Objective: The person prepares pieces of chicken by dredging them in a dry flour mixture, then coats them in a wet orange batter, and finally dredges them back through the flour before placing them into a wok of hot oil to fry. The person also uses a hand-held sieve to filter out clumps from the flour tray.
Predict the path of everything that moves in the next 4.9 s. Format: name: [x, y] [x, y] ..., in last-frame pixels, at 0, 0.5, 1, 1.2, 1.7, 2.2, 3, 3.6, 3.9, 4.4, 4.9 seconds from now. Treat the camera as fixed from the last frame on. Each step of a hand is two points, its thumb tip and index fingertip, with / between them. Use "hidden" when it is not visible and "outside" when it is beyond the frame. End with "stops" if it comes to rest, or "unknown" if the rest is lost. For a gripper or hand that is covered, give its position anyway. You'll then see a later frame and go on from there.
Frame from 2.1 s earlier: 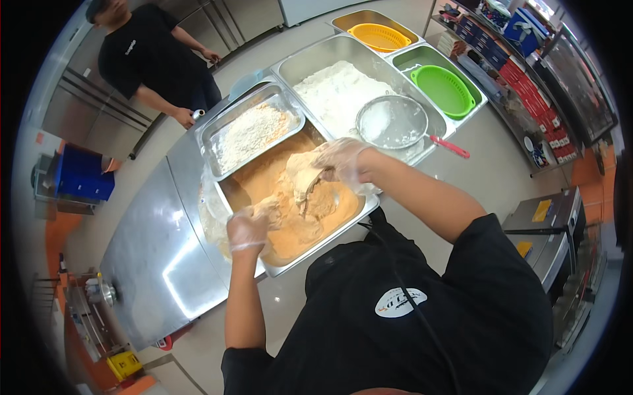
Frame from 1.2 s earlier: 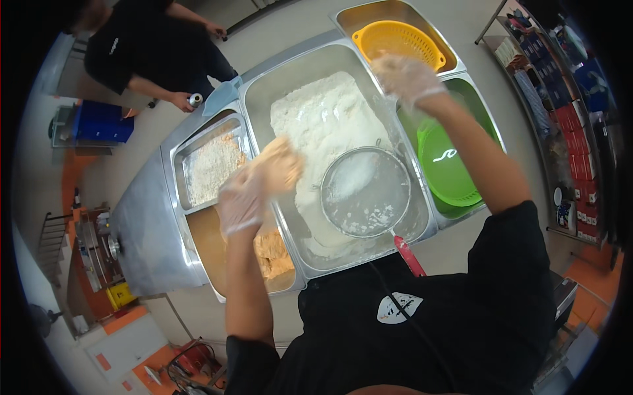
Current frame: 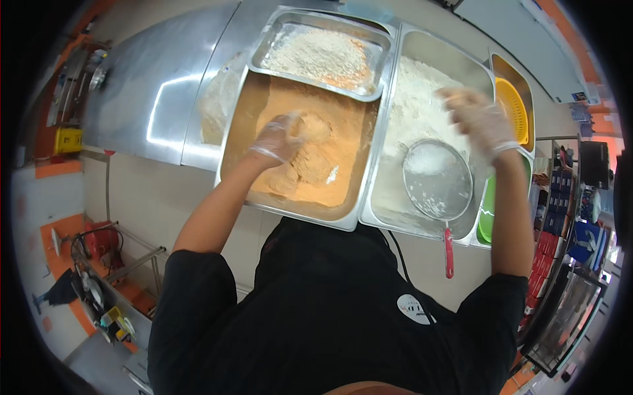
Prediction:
floured chicken piece: hidden hidden hidden hidden hidden [357, 114] [514, 115] hidden hidden hidden hidden
floured chicken piece: hidden hidden hidden hidden hidden [261, 140] [259, 151] [450, 90] [512, 111] hidden hidden
left hand: [304, 134]/[297, 110] [319, 146]/[321, 125] [324, 131]/[320, 123] [309, 126]/[303, 122] [298, 136]/[296, 136] [268, 136]/[263, 130] [256, 143]/[251, 143] [445, 84]/[434, 67] [355, 110]/[351, 94] [303, 162]/[291, 140] [286, 172]/[294, 153]
right hand: [450, 96]/[444, 95] [342, 177]/[345, 177] [338, 162]/[344, 160] [341, 154]/[347, 153] [319, 130]/[321, 126] [380, 111]/[381, 109] [531, 102]/[530, 99] [462, 83]/[441, 72] [517, 113]/[518, 108] [506, 108]/[504, 104] [327, 162]/[322, 151]

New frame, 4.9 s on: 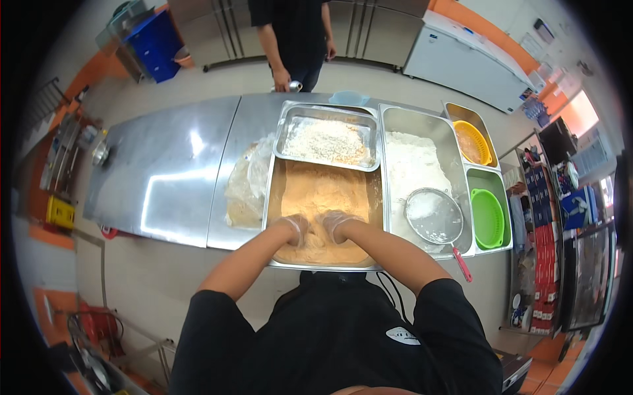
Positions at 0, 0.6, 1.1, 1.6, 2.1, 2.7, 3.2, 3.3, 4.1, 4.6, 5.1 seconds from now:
floured chicken piece: hidden hidden hidden [424, 174] [476, 150] hidden hidden hidden hidden hidden hidden
floured chicken piece: hidden hidden hidden [282, 198] [432, 143] hidden hidden hidden hidden hidden hidden
left hand: [299, 246]/[302, 229] [308, 213]/[304, 207] [313, 213]/[311, 204] [272, 189]/[263, 183] [434, 131]/[417, 127] [458, 131]/[454, 116] [342, 244]/[327, 238] [343, 237]/[328, 231] [342, 239]/[327, 237] [342, 236]/[330, 234] [343, 242]/[333, 240]
right hand: [334, 231]/[327, 223] [343, 222]/[348, 224] [318, 202]/[326, 199] [441, 166]/[431, 167] [481, 149]/[482, 145] [490, 141]/[488, 139] [484, 138]/[481, 133] [483, 136]/[482, 131] [481, 140]/[481, 142] [483, 138]/[483, 141] [479, 144]/[481, 146]

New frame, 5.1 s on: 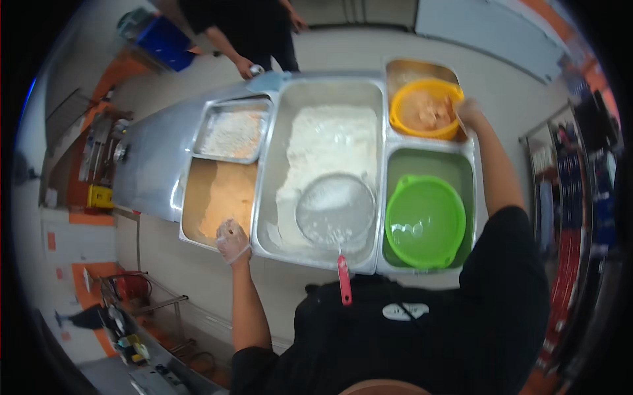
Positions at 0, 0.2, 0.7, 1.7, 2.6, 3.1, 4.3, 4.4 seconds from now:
yellow plastic colander: [426, 109] [429, 105] [427, 102] [436, 85] [427, 95] stops
bunch of chicken pieces: [430, 111] [433, 104] [424, 103] [428, 85] [421, 94] stops
right hand: [453, 108]/[460, 111] [456, 109]/[458, 112] [431, 112]/[434, 114] [458, 109]/[458, 108] [449, 117]/[448, 116] [450, 114]/[450, 114] [453, 115]/[454, 111] [454, 115]/[455, 110]

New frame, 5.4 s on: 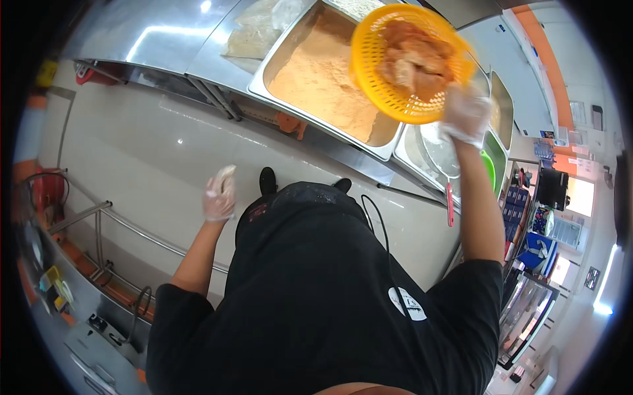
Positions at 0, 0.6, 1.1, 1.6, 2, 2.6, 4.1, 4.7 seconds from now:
yellow plastic colander: [411, 63] [410, 50] [520, 122] [499, 109] stops
bunch of chicken pieces: [415, 59] [311, 90] [311, 90] [311, 90] [311, 90] [311, 90] [334, 98] [315, 104]
left hand: [232, 182]/[231, 170] [189, 202]/[185, 196] [294, 58]/[301, 45] [336, 39]/[328, 31] [359, 55]/[352, 52] [307, 65]/[316, 62] [327, 62]/[323, 73] [342, 52]/[326, 59]
right hand: [451, 91]/[453, 93] [448, 80]/[451, 77] [512, 133]/[514, 133] [388, 90]/[387, 90] [357, 74]/[361, 67] [341, 89]/[343, 87] [362, 89]/[353, 101] [334, 60]/[331, 65]

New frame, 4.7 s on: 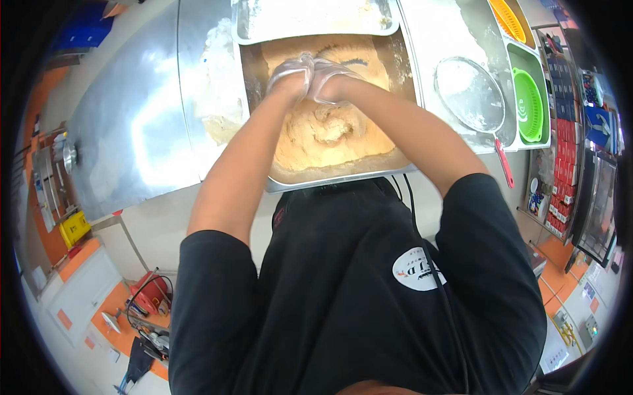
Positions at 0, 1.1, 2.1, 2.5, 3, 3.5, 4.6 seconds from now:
bunch of chicken pieces: [329, 126] [338, 130] [338, 120] [335, 116] [336, 127] [334, 130] [335, 100]
left hand: [314, 56]/[305, 69] [338, 76]/[335, 91] [326, 69]/[330, 81] [328, 69]/[317, 81] [337, 81]/[326, 92] [329, 83]/[317, 85] [317, 71]/[334, 82]
right hand: [314, 73]/[314, 76] [345, 92]/[347, 92] [355, 82]/[348, 88] [350, 84]/[343, 92] [347, 84]/[339, 89] [342, 94]/[345, 87] [348, 72]/[341, 76]

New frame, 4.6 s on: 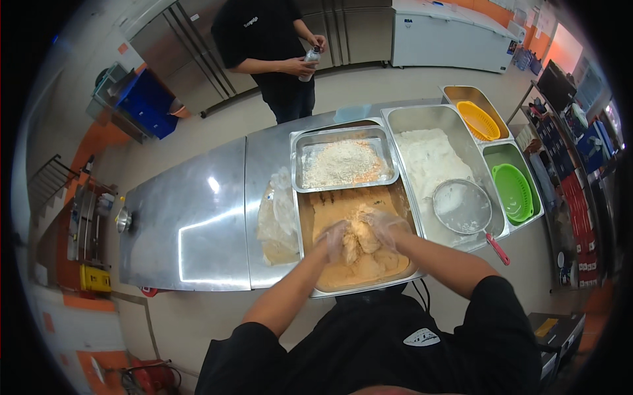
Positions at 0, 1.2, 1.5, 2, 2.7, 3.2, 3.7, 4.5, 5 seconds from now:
bunch of chicken pieces: [359, 235] [360, 250] [357, 250] [356, 254] [360, 243] [355, 253] [349, 211] [356, 228] [355, 248]
left hand: [346, 214]/[359, 222] [352, 222]/[360, 230] [344, 218]/[340, 225] [336, 219]/[338, 222] [350, 216]/[349, 221] [348, 229]/[338, 227] [345, 213]/[337, 220] [332, 192]/[341, 206] [347, 226]/[337, 224]
right hand: [368, 213]/[363, 217] [362, 221]/[356, 225] [368, 224]/[369, 231] [361, 227]/[355, 234] [371, 221]/[366, 224] [362, 235]/[362, 238] [365, 226]/[362, 217] [367, 223]/[361, 216] [357, 235]/[369, 231]

